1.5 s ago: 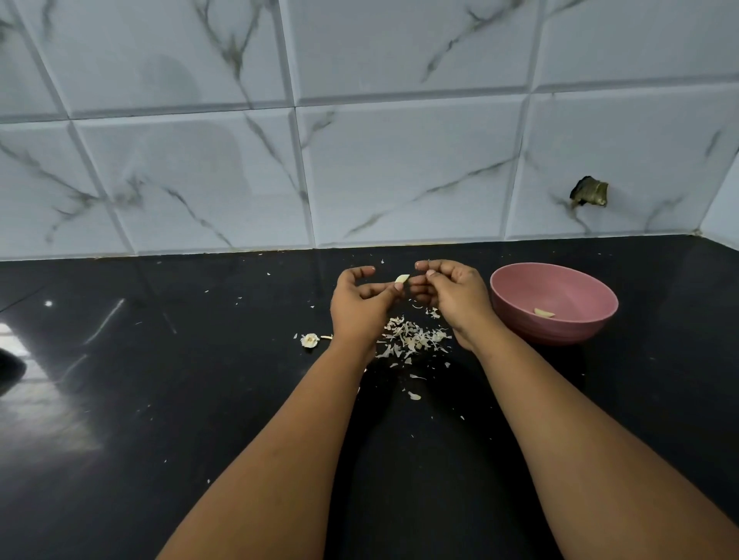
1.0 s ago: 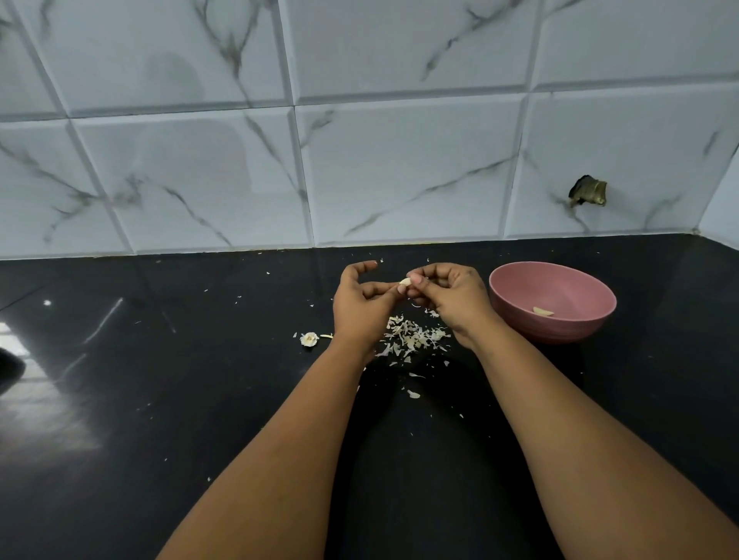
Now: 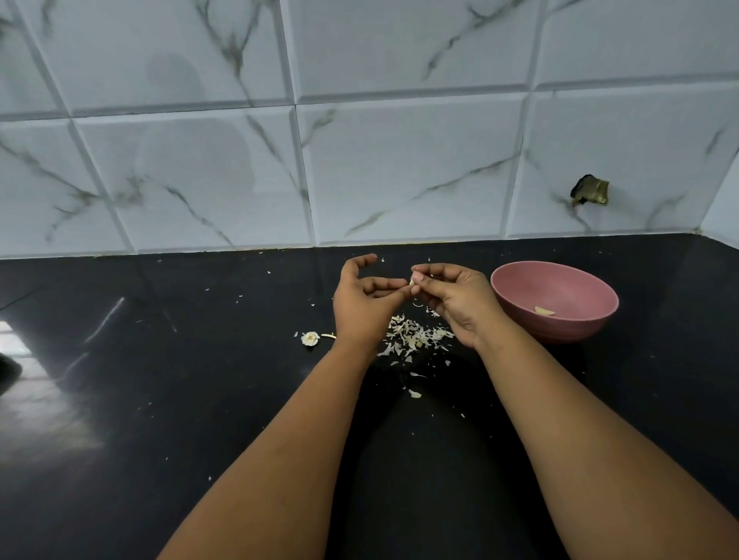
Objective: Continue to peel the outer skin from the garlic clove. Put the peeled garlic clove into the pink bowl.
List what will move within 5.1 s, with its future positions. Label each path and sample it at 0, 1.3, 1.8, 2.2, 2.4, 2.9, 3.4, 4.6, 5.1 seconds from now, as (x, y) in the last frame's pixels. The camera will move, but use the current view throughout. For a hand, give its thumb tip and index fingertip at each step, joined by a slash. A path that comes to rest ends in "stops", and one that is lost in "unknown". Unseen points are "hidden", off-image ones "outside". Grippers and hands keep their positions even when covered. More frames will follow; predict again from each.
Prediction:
left hand: (417, 286)/(379, 258) (428, 302)/(416, 305) (361, 270)/(351, 286) (350, 274)/(352, 275) (361, 280)/(364, 281) (403, 305)/(401, 298) (389, 291)/(382, 301) (398, 282)/(405, 289) (403, 288)/(402, 293)
right hand: (412, 279)/(413, 272) (510, 252)/(513, 252) (458, 259)/(450, 251) (377, 332)/(357, 332) (379, 325)/(385, 325) (410, 301)/(409, 304) (397, 337)/(393, 330) (403, 287)/(404, 286) (403, 289)/(408, 290)

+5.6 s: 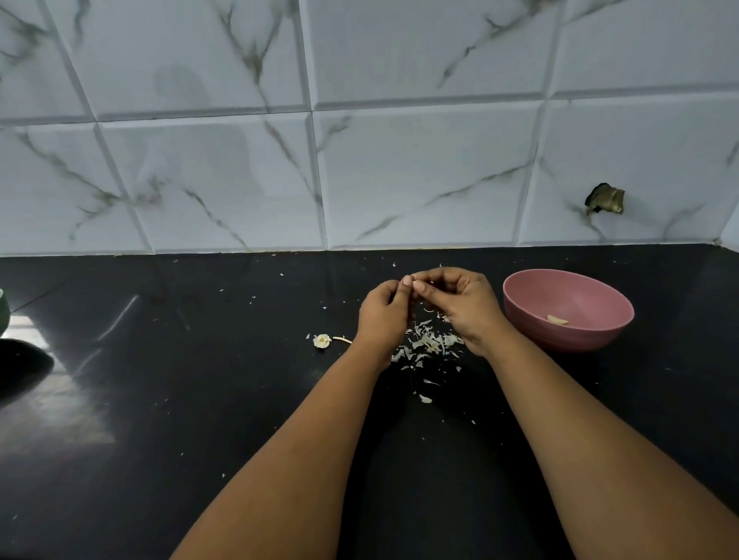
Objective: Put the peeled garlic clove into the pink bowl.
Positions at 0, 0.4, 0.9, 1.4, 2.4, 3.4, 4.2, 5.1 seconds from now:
left hand: (408, 278)/(418, 300) (403, 282)/(408, 305) (411, 293)/(406, 304) (409, 289)/(405, 305) (407, 298)/(410, 287) (423, 299)/(422, 289) (410, 294)/(413, 287) (400, 289)/(405, 293)
right hand: (413, 285)/(412, 278) (436, 284)/(436, 282) (441, 311)/(431, 309) (439, 317)/(432, 315) (449, 320)/(437, 321) (421, 289)/(418, 290) (417, 293)/(414, 281) (410, 289)/(433, 267)

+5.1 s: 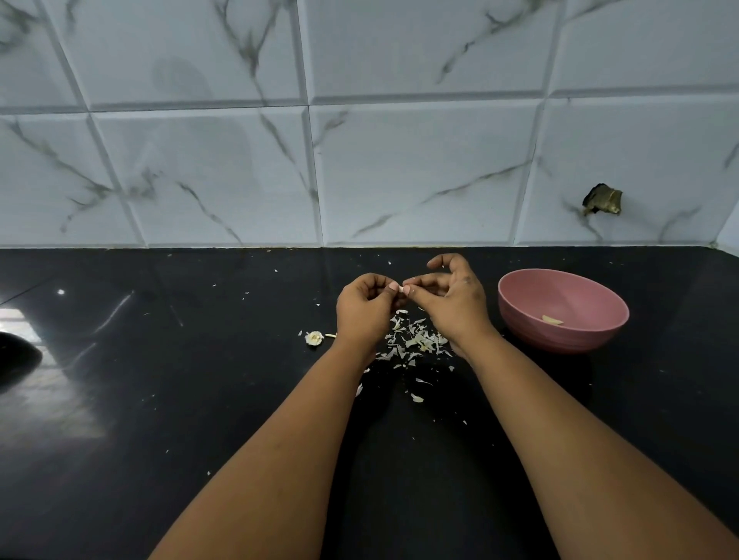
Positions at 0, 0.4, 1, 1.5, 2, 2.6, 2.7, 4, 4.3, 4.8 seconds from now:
small garlic clove with papery skin: (401, 289) (404, 288) (429, 296) (427, 292) (413, 290) (405, 282) stops
left hand: (394, 287)/(398, 291) (395, 286)/(400, 292) (407, 296)/(409, 299) (400, 293)/(395, 294) (417, 307)/(411, 284) (404, 289)/(405, 281) (409, 292)/(411, 283) stops
right hand: (403, 286)/(427, 265) (409, 291)/(424, 276) (427, 297)/(431, 293) (438, 297)/(431, 299) (423, 289)/(416, 290) (405, 284)/(406, 285) (410, 282)/(412, 282) (409, 285)/(409, 281) (407, 287)/(409, 277) (415, 283)/(416, 282)

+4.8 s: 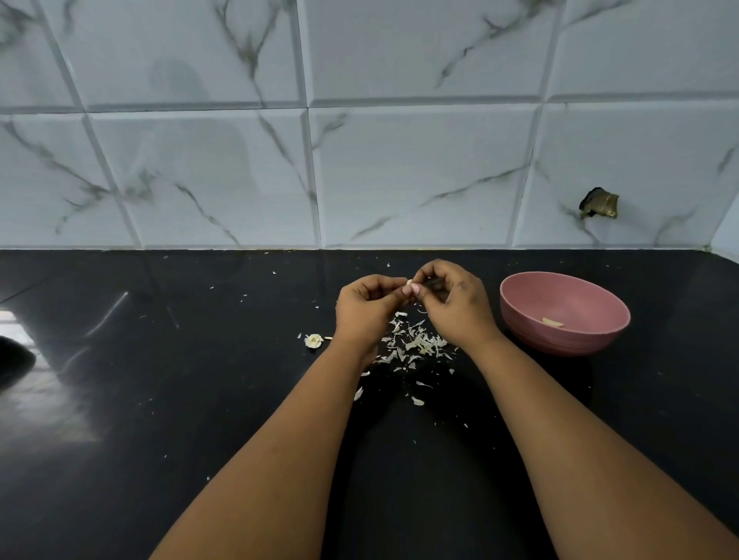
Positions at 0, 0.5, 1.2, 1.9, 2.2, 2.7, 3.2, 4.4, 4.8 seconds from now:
small garlic clove with papery skin: (409, 284) (396, 277) (395, 284) (400, 290) (407, 298) (406, 296) (409, 304) (410, 292) (398, 292)
left hand: (411, 291)/(409, 284) (398, 280)/(399, 271) (396, 288)/(395, 279) (401, 298)/(403, 288) (412, 301)/(403, 292) (409, 300)/(404, 295) (404, 304)/(408, 302) (404, 295)/(412, 292) (394, 292)/(398, 287)
right hand: (415, 286)/(416, 284) (412, 282)/(412, 285) (420, 311)/(418, 297) (441, 286)/(422, 281) (408, 297)/(411, 292) (414, 292)/(413, 295) (409, 303)/(413, 310) (420, 289)/(413, 302) (428, 297)/(434, 312)

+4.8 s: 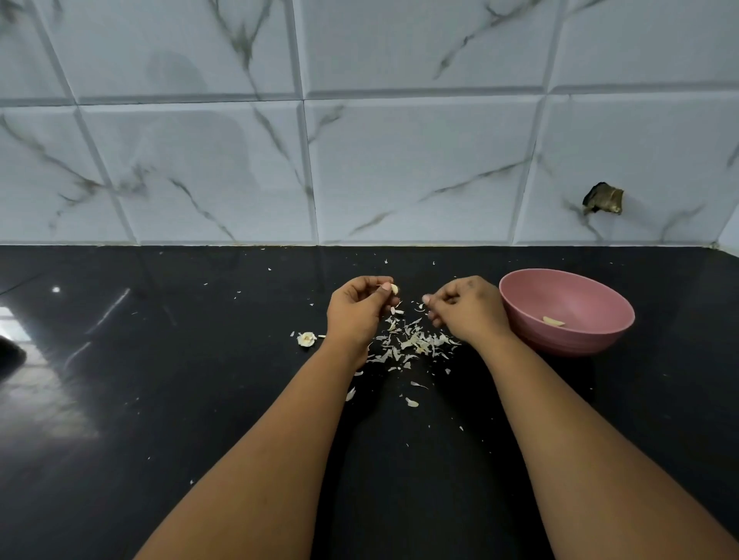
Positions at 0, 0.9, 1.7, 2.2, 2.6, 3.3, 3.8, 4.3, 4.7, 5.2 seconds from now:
small garlic clove with papery skin: (394, 289) (403, 285) (408, 285) (410, 285) (414, 280) (407, 283) (419, 277) (419, 279) (414, 289) hidden
left hand: (389, 289)/(394, 284) (398, 287)/(396, 286) (404, 292)/(408, 293) (404, 284)/(412, 301) (407, 282)/(418, 293) (405, 280)/(410, 295) (397, 285)/(406, 301) (400, 283)/(401, 303) (400, 294)/(403, 304) (418, 316)/(408, 315)
right hand: (425, 294)/(431, 310) (402, 287)/(407, 286) (413, 282)/(409, 285) (414, 274)/(409, 291) (417, 275)/(406, 285) (407, 283)/(402, 282) (420, 270)/(419, 275) (415, 281)/(413, 276) (413, 290)/(412, 278) (518, 244)/(504, 236)

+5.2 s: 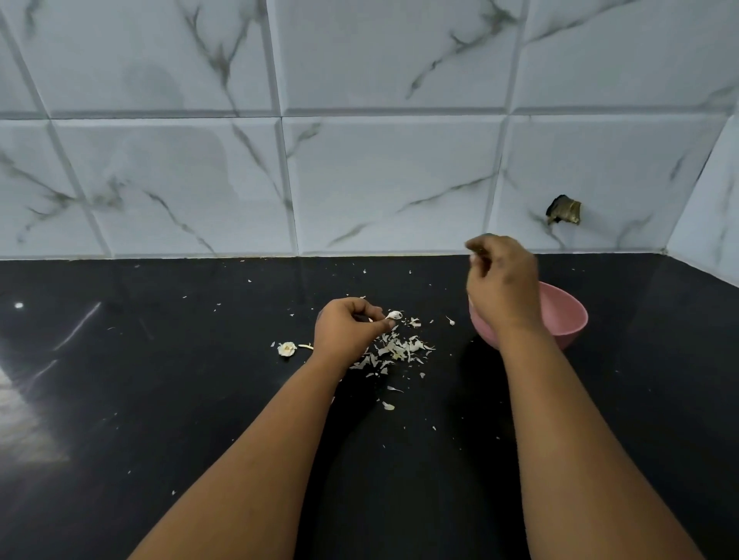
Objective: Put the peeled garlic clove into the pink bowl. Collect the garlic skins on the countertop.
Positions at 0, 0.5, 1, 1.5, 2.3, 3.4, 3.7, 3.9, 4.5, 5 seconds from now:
pile of papery garlic skins: (394, 349) (394, 349) (394, 349) (371, 352) (361, 366) (349, 376) (348, 376) (334, 383) (370, 363) (344, 356)
left hand: (394, 323)/(384, 322) (336, 283)/(337, 298) (336, 283)/(330, 300) (375, 338)/(371, 320) (296, 288)/(295, 284) (319, 288)/(316, 286) (318, 289)/(315, 287) (319, 289)/(316, 287) (319, 289)/(316, 287) (311, 288)/(311, 288)
right hand: (483, 254)/(471, 246) (501, 259)/(486, 250) (392, 330)/(377, 333) (379, 330)/(372, 316) (385, 375)/(394, 344) (364, 385)/(359, 376) (369, 351)/(363, 347) (358, 429)/(356, 407) (392, 327)/(415, 306) (371, 352)/(356, 338)

